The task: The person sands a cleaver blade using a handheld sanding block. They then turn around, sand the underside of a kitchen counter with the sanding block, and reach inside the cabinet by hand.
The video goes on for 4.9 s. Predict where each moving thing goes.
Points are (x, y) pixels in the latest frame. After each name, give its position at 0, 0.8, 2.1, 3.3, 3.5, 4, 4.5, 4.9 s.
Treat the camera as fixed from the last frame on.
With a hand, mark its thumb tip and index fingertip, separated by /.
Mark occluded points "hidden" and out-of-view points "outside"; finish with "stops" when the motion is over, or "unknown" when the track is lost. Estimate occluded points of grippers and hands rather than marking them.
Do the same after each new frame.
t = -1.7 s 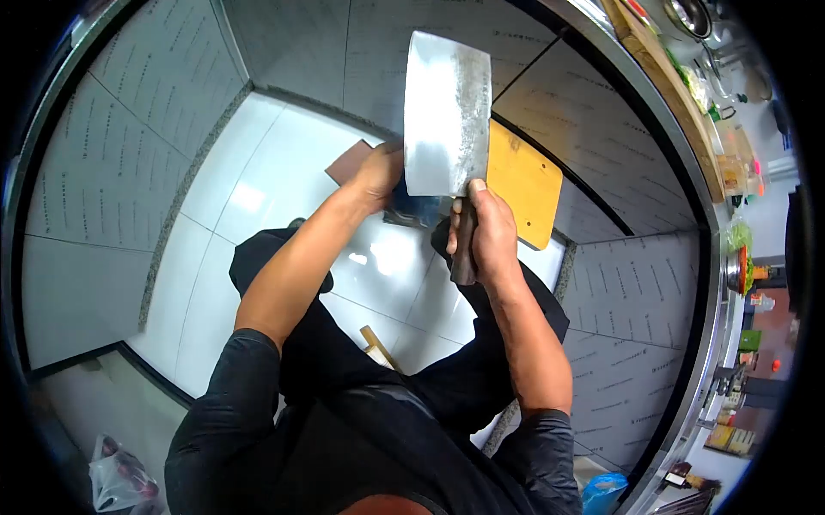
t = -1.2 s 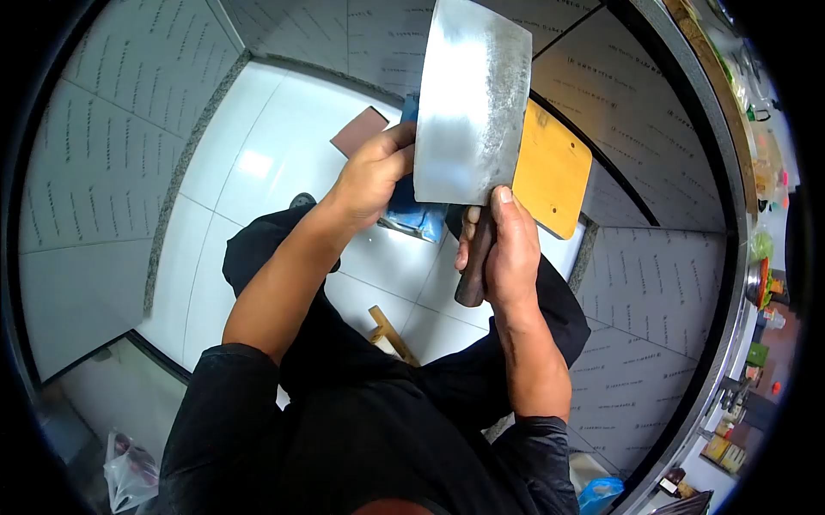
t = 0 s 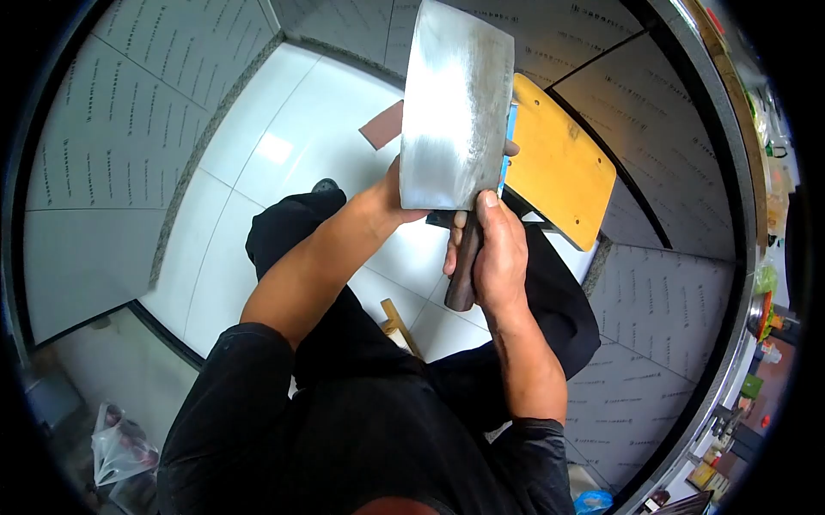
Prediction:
steel cleaver with wooden handle: (456, 129) (480, 127) (460, 135) (486, 180) (489, 183) (488, 194) (477, 192) (478, 175)
blue handheld sanding block: (508, 148) (447, 212) (451, 208) hidden hidden hidden (543, 210) (500, 244)
left hand: (452, 125)/(498, 133) (446, 125)/(470, 130) (424, 90)/(452, 101) (462, 124)/(478, 149) (462, 125)/(477, 149) (472, 139)/(487, 171) (469, 149)/(492, 193) (461, 125)/(489, 155)
right hand: (494, 192)/(457, 222) (513, 191)/(478, 214) (497, 214)/(483, 219) (508, 234)/(484, 215) (510, 234)/(481, 215) (500, 241)/(482, 228) (488, 251)/(489, 252) (530, 209)/(515, 214)

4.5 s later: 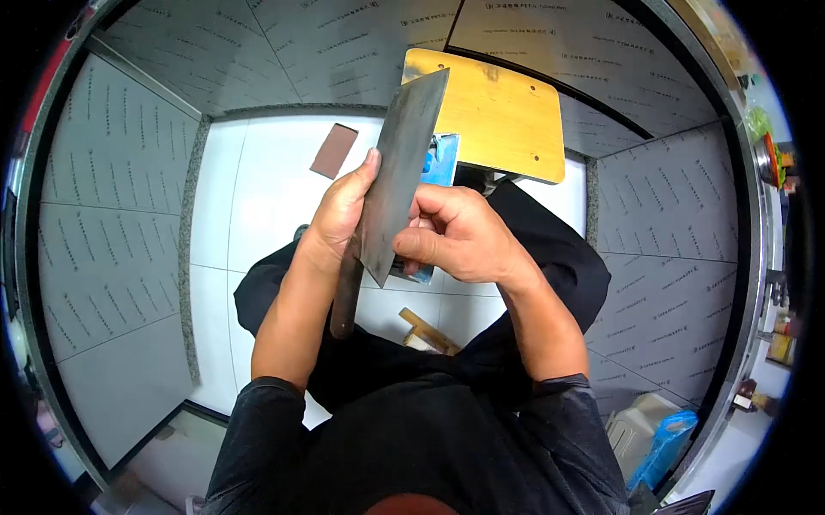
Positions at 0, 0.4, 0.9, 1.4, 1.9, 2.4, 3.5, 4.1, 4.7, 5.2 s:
steel cleaver with wooden handle: (393, 184) (384, 168) (396, 170) (397, 174) (407, 121) (430, 121) (537, 166) (546, 167) (543, 155) (540, 147)
blue handheld sanding block: (436, 174) (421, 224) (338, 133) (466, 141) (671, 152) (699, 201) (638, 208) (604, 206) (578, 183) (571, 181)
left hand: (363, 150)/(410, 177) (343, 135)/(388, 144) (349, 140)/(381, 148) (352, 141)/(383, 152) (389, 126)/(400, 120) (402, 126)/(430, 123) (529, 167)/(524, 180) (535, 179)/(538, 197) (539, 164)/(539, 185) (539, 162)/(539, 181)
right hand: (392, 241)/(404, 240) (433, 178)/(425, 189) (394, 205)/(398, 177) (448, 159)/(468, 154) (682, 181)/(680, 176) (706, 226)/(702, 214) (642, 225)/(642, 220) (607, 213)/(616, 208) (585, 183)/(594, 165) (578, 179)/(584, 158)

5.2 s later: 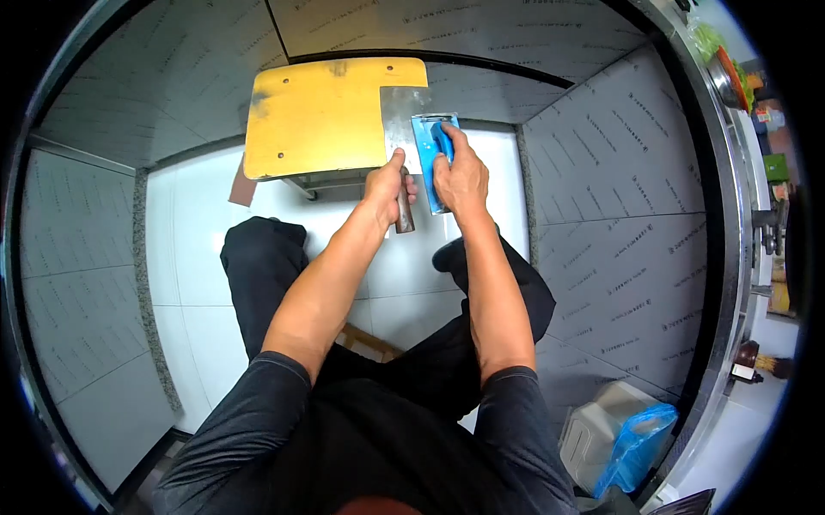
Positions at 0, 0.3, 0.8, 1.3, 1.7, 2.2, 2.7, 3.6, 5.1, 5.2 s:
blue handheld sanding block: (436, 160) (436, 157) (434, 156) (427, 135) (416, 122) (423, 137) (418, 118) (427, 156) (429, 166) (422, 145)
right hand: (443, 156)/(450, 128) (442, 151)/(451, 125) (441, 147)/(449, 124) (433, 126)/(440, 107) (424, 114)/(429, 95) (424, 128)/(431, 109) (425, 104)/(428, 87) (434, 146)/(435, 124) (432, 152)/(434, 130) (429, 136)/(433, 119)

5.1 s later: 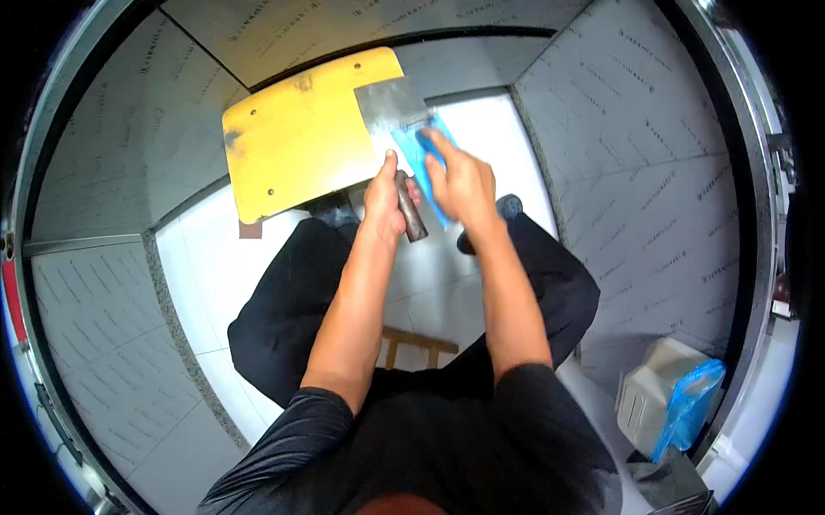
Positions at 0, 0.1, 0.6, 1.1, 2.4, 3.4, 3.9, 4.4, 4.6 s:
steel cleaver with wooden handle: (385, 126) (382, 131) (399, 141) (314, 250) (204, 190) (168, 208) (224, 206) (252, 198) (249, 193)
blue handheld sanding block: (428, 165) (415, 142) (508, 257) (487, 285) (277, 240) (170, 247) (160, 264) stops
left hand: (389, 146)/(405, 172) (390, 147)/(404, 173) (387, 151)/(399, 172) (305, 292)/(328, 300) (201, 214)/(225, 203) (193, 240)/(207, 215) (137, 260)/(143, 252) (148, 264)/(151, 260) (141, 262)/(147, 255)
right hand: (427, 149)/(423, 124) (419, 132)/(419, 110) (520, 253)/(532, 223) (501, 283)/(519, 240) (263, 221)/(254, 173) (239, 281)/(218, 250) (268, 235)/(266, 236) (280, 220)/(279, 228) (272, 217)/(276, 228)

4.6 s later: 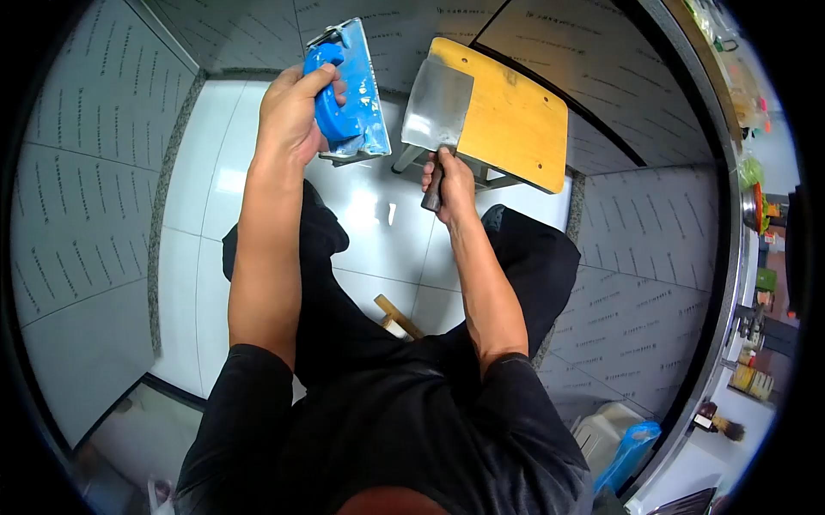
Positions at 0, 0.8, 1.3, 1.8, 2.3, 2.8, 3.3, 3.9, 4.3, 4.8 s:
steel cleaver with wooden handle: (437, 113) (441, 116) (452, 121) (456, 123) (455, 121) stops
blue handheld sanding block: (346, 94) (383, 119) (422, 113) (434, 113) (432, 114) (428, 115) (437, 91) (433, 111) (431, 97) (419, 116)
left hand: (329, 66)/(330, 68) (392, 88)/(370, 79) (438, 86)/(415, 76) (447, 84)/(430, 69) (447, 91)/(439, 75) (442, 93)/(436, 75) (451, 69)/(446, 55) (446, 85)/(443, 70) (442, 72)/(438, 54) (434, 93)/(426, 77)

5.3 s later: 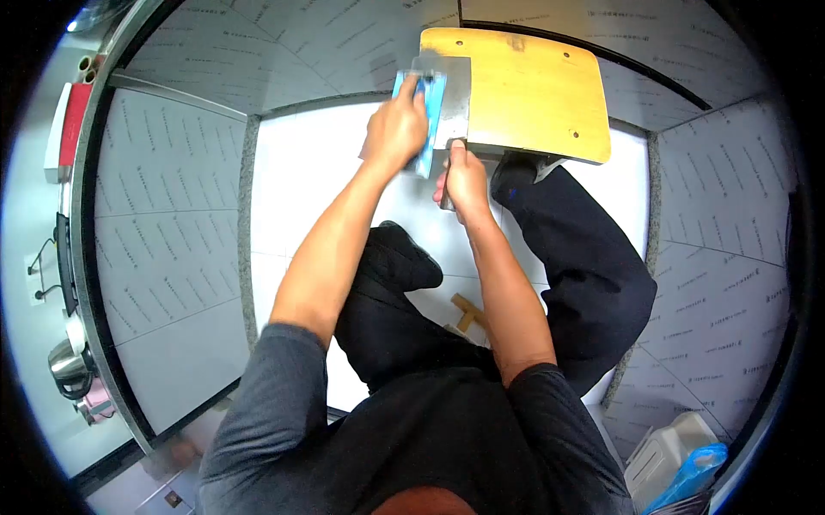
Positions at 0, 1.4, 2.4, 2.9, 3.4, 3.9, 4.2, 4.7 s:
blue handheld sanding block: (418, 121) (417, 106) (419, 119) (419, 110) (417, 150) (416, 102) (420, 112) (415, 111)
left hand: (421, 95)/(415, 80) (420, 87)/(413, 72) (424, 94)/(415, 79) (421, 84)/(413, 69) (420, 117)/(414, 96) (418, 76)/(411, 63) (421, 88)/(412, 76) (420, 103)/(410, 87)

